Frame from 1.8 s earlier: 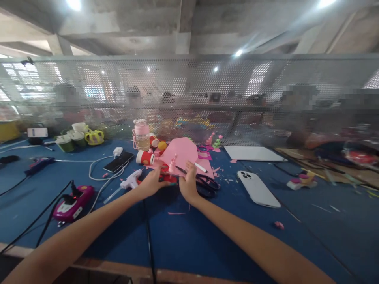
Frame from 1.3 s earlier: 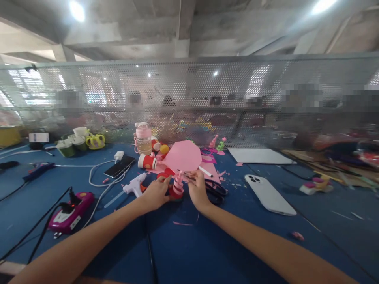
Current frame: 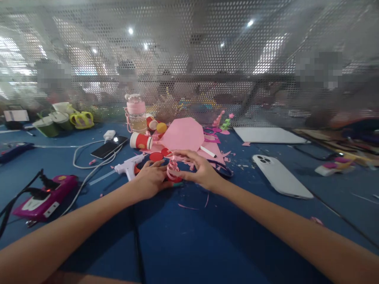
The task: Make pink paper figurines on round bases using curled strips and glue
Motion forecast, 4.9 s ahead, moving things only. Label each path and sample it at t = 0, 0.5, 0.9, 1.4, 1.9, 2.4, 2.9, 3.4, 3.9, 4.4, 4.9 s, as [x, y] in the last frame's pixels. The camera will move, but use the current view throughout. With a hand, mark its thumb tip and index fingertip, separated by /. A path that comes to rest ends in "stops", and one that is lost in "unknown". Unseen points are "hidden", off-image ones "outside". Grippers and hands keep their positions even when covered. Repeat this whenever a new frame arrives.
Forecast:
pink spiral paper figurine on red round base: [173, 170] [176, 171] [177, 167] [175, 167] [177, 170] [173, 168] [174, 168] [173, 168] [182, 161] stops
left hand: [174, 183]/[175, 177] [175, 185]/[173, 176] [175, 184]/[174, 173] [178, 185]/[175, 173] [177, 186]/[174, 172] [176, 187]/[171, 170] [174, 189]/[169, 163] [172, 190]/[170, 165] [178, 177]/[171, 155] [175, 173]/[173, 159] [178, 176]/[175, 159]
right hand: [176, 173]/[172, 153] [172, 155]/[173, 155] [173, 150]/[176, 153] [177, 152]/[176, 147] [189, 162]/[190, 148] [181, 171]/[181, 156] [186, 169]/[183, 154] [176, 171]/[177, 158] [183, 155]/[183, 153] [184, 156]/[187, 151] [183, 156]/[187, 155]

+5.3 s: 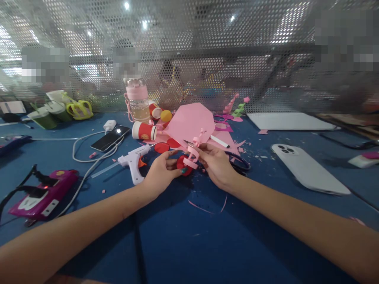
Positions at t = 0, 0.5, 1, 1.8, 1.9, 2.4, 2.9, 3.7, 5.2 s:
pink spiral paper figurine on red round base: [191, 156] [192, 156] [191, 156] [187, 159] [186, 158] [186, 158] [186, 160] stops
white hot glue gun: [133, 159] [133, 159] [133, 159] [133, 159] [133, 159] [133, 159] [133, 159] [133, 159] [261, 161]
left hand: [187, 171]/[182, 152] [186, 171]/[181, 151] [189, 171]/[187, 154] [184, 181]/[181, 150] [184, 180]/[180, 149] [183, 178]/[177, 147] [183, 177]/[179, 146] [168, 170]/[172, 148] unknown
right hand: [192, 147]/[195, 146] [193, 147]/[196, 146] [192, 154]/[194, 150] [187, 155]/[187, 151] [187, 154]/[187, 151] [188, 154]/[187, 149] [201, 154]/[195, 140] [215, 146]/[214, 143] [235, 175]/[226, 174]

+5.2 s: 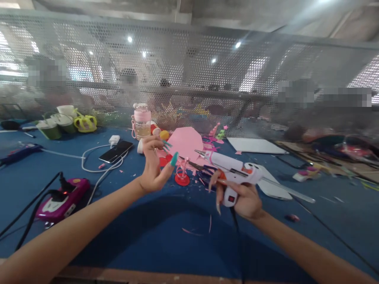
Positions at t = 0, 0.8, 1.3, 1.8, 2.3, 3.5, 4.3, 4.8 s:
pink spiral paper figurine on red round base: [182, 174] [184, 169] [184, 171] [185, 171] [185, 171] [180, 163] [194, 166] [193, 166]
white hot glue gun: [235, 171] [224, 180] [223, 179] [223, 178] [225, 178] [230, 174] [232, 178] [229, 179]
right hand: [221, 180]/[215, 180] [219, 185]/[217, 189] [219, 183]/[217, 186] [219, 183]/[217, 187] [221, 181]/[215, 188] [228, 175]/[224, 187] [227, 180]/[225, 190] [222, 183]/[220, 190]

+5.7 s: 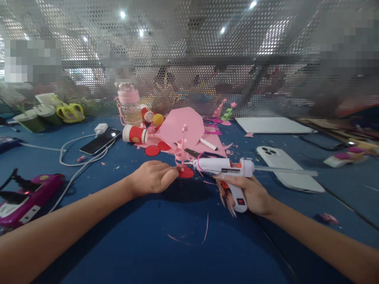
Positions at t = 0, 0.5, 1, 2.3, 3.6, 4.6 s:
pink spiral paper figurine on red round base: [183, 156] [181, 156] [181, 156] [175, 150] [177, 153] [177, 153]
white hot glue gun: [229, 170] [229, 171] [229, 172] hidden [231, 161] [231, 161]
left hand: [172, 173]/[173, 178] [172, 173]/[172, 178] [173, 173]/[172, 179] [169, 166]/[174, 164] [170, 171]/[169, 174] [172, 172]/[169, 176]

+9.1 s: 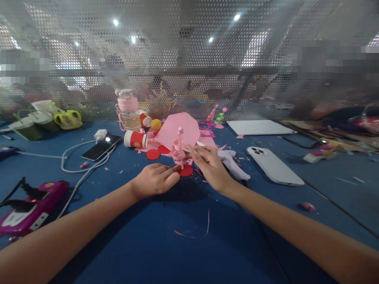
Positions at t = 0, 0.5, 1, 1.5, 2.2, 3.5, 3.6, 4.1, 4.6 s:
pink spiral paper figurine on red round base: [181, 156] [179, 155] [175, 153] [183, 158] [184, 163] [183, 164] [184, 165] [182, 164] [185, 163]
left hand: [177, 175]/[175, 177] [175, 172]/[173, 174] [172, 171]/[174, 170] [177, 176]/[175, 178] [176, 179]/[175, 179] [169, 178]/[169, 165] [174, 177]/[168, 154] [185, 177]/[183, 151] [184, 173]/[181, 152]
right hand: [189, 153]/[180, 159] [197, 148]/[198, 156] [189, 160]/[191, 163] [185, 164]/[188, 162] [181, 165]/[184, 154] stops

